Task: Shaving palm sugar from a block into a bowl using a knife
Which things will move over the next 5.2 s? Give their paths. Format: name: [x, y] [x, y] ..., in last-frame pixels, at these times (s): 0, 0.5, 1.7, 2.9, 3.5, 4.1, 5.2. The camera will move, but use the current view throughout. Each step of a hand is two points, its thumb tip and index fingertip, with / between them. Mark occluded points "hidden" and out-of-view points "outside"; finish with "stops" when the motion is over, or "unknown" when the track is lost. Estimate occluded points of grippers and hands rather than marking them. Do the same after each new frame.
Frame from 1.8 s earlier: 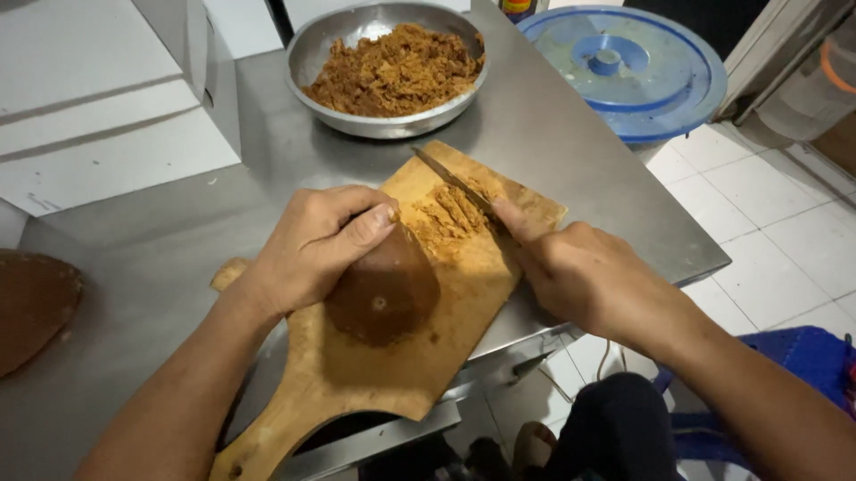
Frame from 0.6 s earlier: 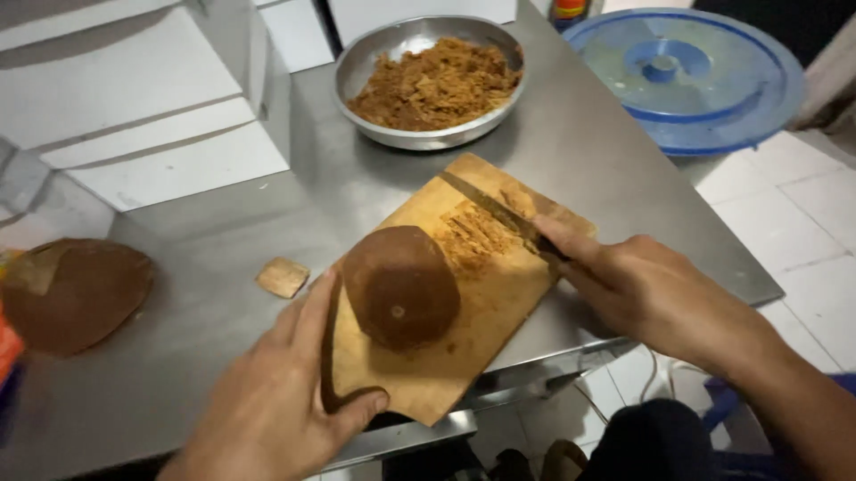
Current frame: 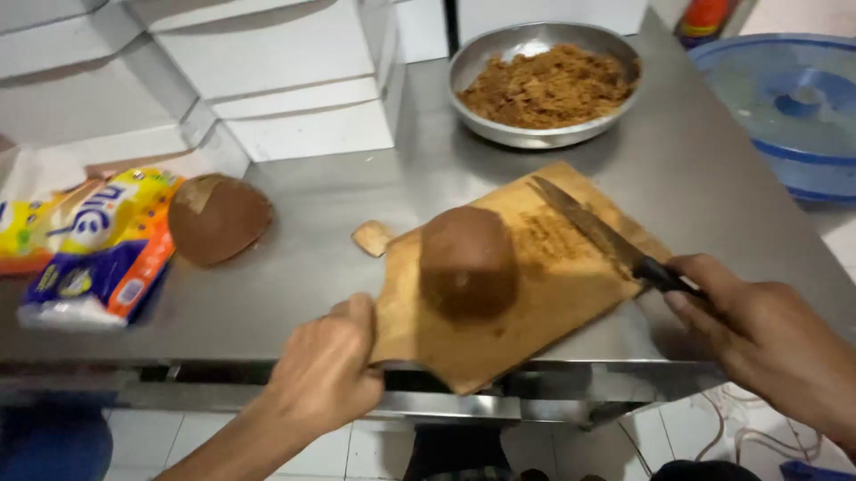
black-handled knife: [618, 249] [585, 216] [598, 108] [629, 149] [642, 150] [663, 170] [709, 102]
wooden cutting board: [506, 278] [477, 239] [424, 249] [470, 262] stops
left hand: [356, 370]/[357, 338] [346, 346]/[323, 316] [333, 344]/[301, 305] [387, 375]/[359, 340] [520, 126]/[516, 116] [522, 130]/[494, 126] [505, 127]/[495, 116]
right hand: [673, 298]/[665, 288] [655, 267]/[675, 291] [625, 130]/[626, 150] [662, 178]/[680, 212] [672, 187]/[677, 218] [710, 204]/[716, 238] [759, 119]/[791, 150]

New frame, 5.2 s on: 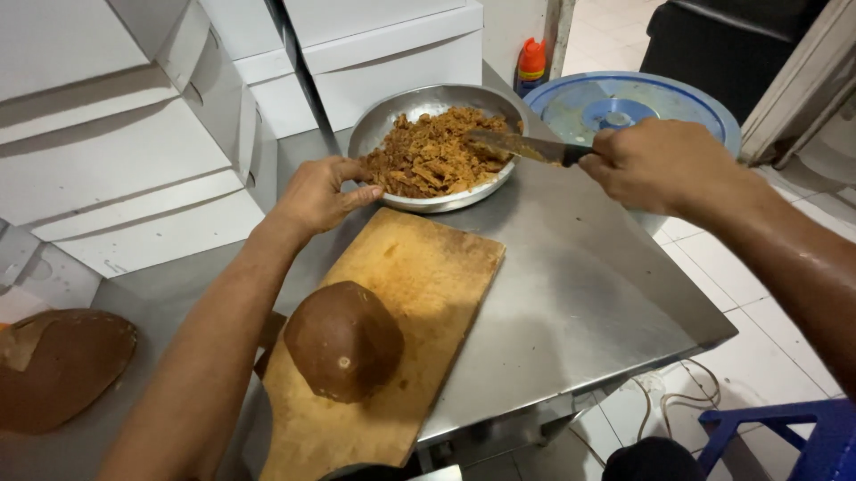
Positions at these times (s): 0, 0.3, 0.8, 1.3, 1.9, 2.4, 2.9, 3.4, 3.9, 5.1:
black-handled knife: [543, 150] [516, 182] [517, 170] [493, 178] [470, 151] [457, 138] [474, 152] [458, 132] [467, 138] [514, 191]
left hand: [382, 191]/[372, 182] [381, 191]/[371, 181] [377, 192]/[371, 181] [377, 192]/[370, 180] [373, 189]/[367, 178] [375, 192]/[366, 176] [384, 207]/[362, 180] [381, 202]/[365, 181] [350, 194]/[342, 167] [381, 189]/[372, 182]
right hand: [582, 160]/[612, 178] [561, 181]/[588, 197] [555, 180]/[585, 193] [540, 176]/[568, 188] [500, 151]/[518, 148] [481, 147]/[505, 144] [508, 144]/[545, 143] [482, 144]/[511, 145] [514, 153]/[522, 144] [572, 217]/[587, 200]

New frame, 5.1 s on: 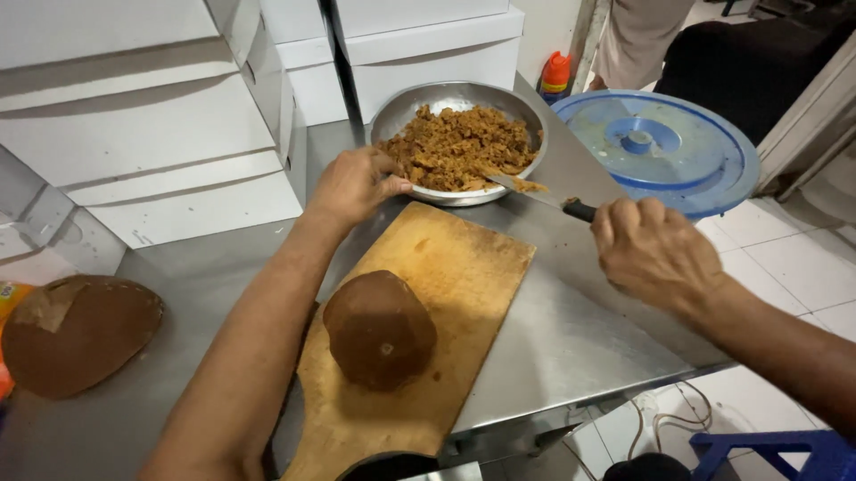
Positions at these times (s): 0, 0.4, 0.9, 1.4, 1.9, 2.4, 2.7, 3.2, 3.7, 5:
black-handled knife: [546, 199] [528, 150] [545, 189] [587, 212] [628, 233] [509, 283] [498, 297] [491, 289] [463, 284] [456, 285]
dome-shaped palm sugar block: [379, 330] [379, 330] [379, 330] [379, 330] [379, 330] [384, 318] [391, 313] [412, 315] stops
left hand: [411, 186]/[402, 178] [413, 184]/[403, 175] [419, 183]/[407, 177] [416, 184]/[404, 179] [398, 174]/[391, 146] [448, 334]/[372, 246] [429, 334]/[397, 244] [445, 238]/[425, 178] [457, 220]/[450, 226] [389, 227]/[424, 221]
right hand: [604, 230]/[618, 214] [576, 174]/[583, 204] [582, 208]/[600, 245] [630, 229]/[660, 275] [679, 260]/[689, 302] [562, 331]/[583, 332] [550, 346]/[565, 345] [526, 338]/[543, 338] [525, 347]/[518, 335] [517, 351]/[510, 347]

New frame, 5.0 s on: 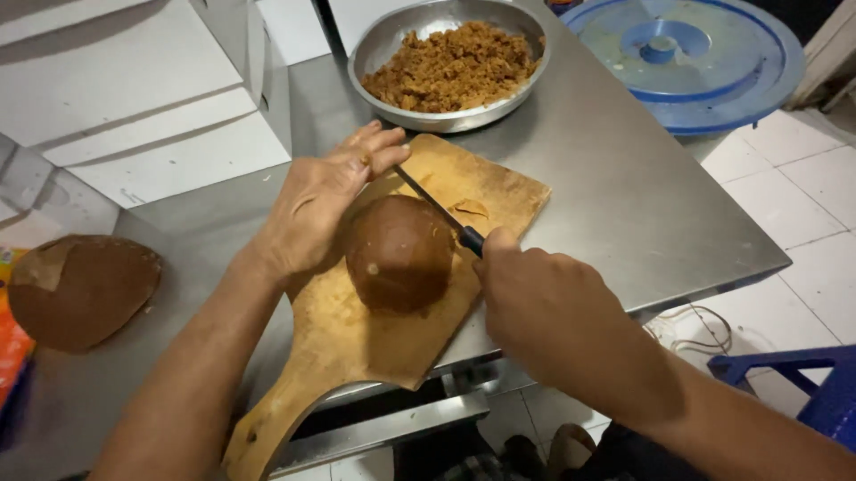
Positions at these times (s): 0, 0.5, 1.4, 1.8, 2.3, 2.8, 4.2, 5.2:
black-handled knife: [448, 219] [466, 230] [470, 222] [456, 223] [470, 246] [453, 220] [466, 248] [455, 212]
left hand: [362, 158]/[406, 150] [395, 153]/[432, 167] [402, 168]/[435, 173] [384, 167]/[431, 159] [397, 150]/[440, 195] [375, 168]/[420, 152] [374, 158]/[431, 185] [450, 259]/[390, 178]
right hand: [514, 284]/[508, 280] [508, 280]/[520, 294] [501, 269]/[519, 279] [519, 291]/[517, 294] [518, 300]/[527, 307] [481, 274]/[510, 288] [497, 300]/[525, 311] [488, 259]/[516, 265]

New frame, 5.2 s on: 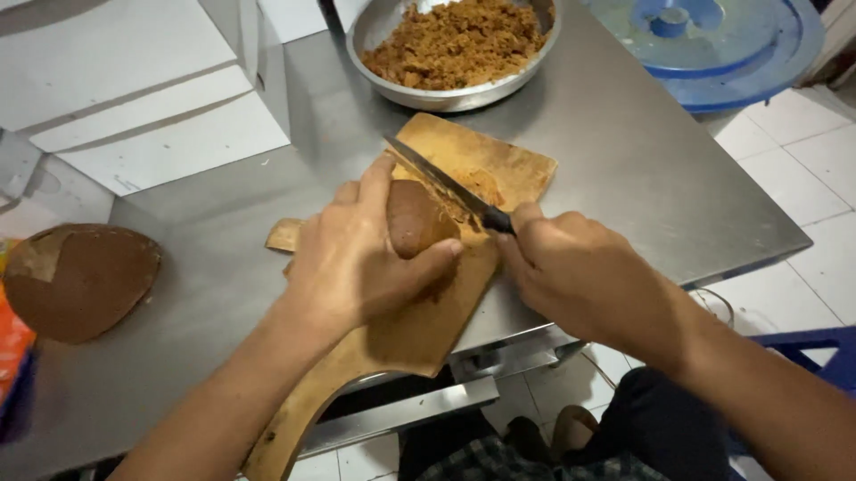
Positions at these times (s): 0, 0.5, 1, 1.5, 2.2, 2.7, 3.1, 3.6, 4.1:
black-handled knife: [463, 196] [471, 190] [464, 198] [464, 192] [467, 210] [471, 218] [474, 217] [479, 219] [459, 198]
left hand: [459, 245]/[394, 162] [424, 185]/[407, 116] [428, 134]/[437, 149] [426, 117]/[444, 95] [464, 115]/[436, 149] [462, 101]/[491, 137] [469, 93]/[480, 123] [453, 99]/[497, 124] [398, 169]/[419, 126]
right hand: [498, 245]/[527, 250] [498, 235]/[521, 245] [499, 250]/[523, 262] [492, 241]/[524, 254] [522, 296]/[527, 267] [526, 290]/[533, 284] [514, 281]/[534, 281] [513, 266]/[537, 282] [492, 256]/[515, 270]

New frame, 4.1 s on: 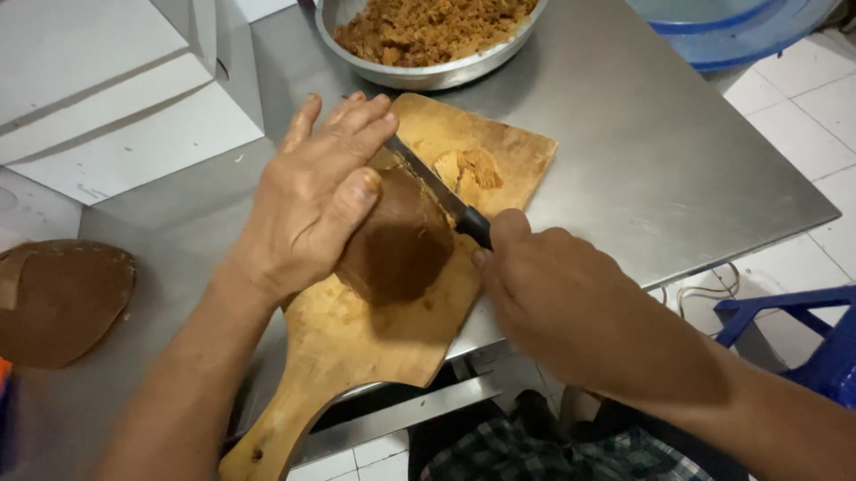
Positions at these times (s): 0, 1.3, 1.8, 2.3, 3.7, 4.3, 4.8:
black-handled knife: [444, 195] [428, 190] [441, 200] [447, 210] [443, 206] [453, 207] [473, 172]
dome-shaped palm sugar block: [392, 238] [392, 238] [392, 238] [394, 240] [391, 237] [390, 236] [394, 220]
left hand: [368, 177]/[392, 120] [362, 175]/[375, 105] [389, 180]/[399, 126] [396, 192]/[405, 141] [370, 174]/[388, 137] [375, 165]/[399, 140] [432, 262]/[374, 156]
right hand: [482, 258]/[508, 271] [500, 262]/[498, 269] [480, 259]/[513, 267] [483, 267]/[520, 272] [506, 267]/[516, 272] [486, 248]/[517, 271] [513, 219]/[534, 239]

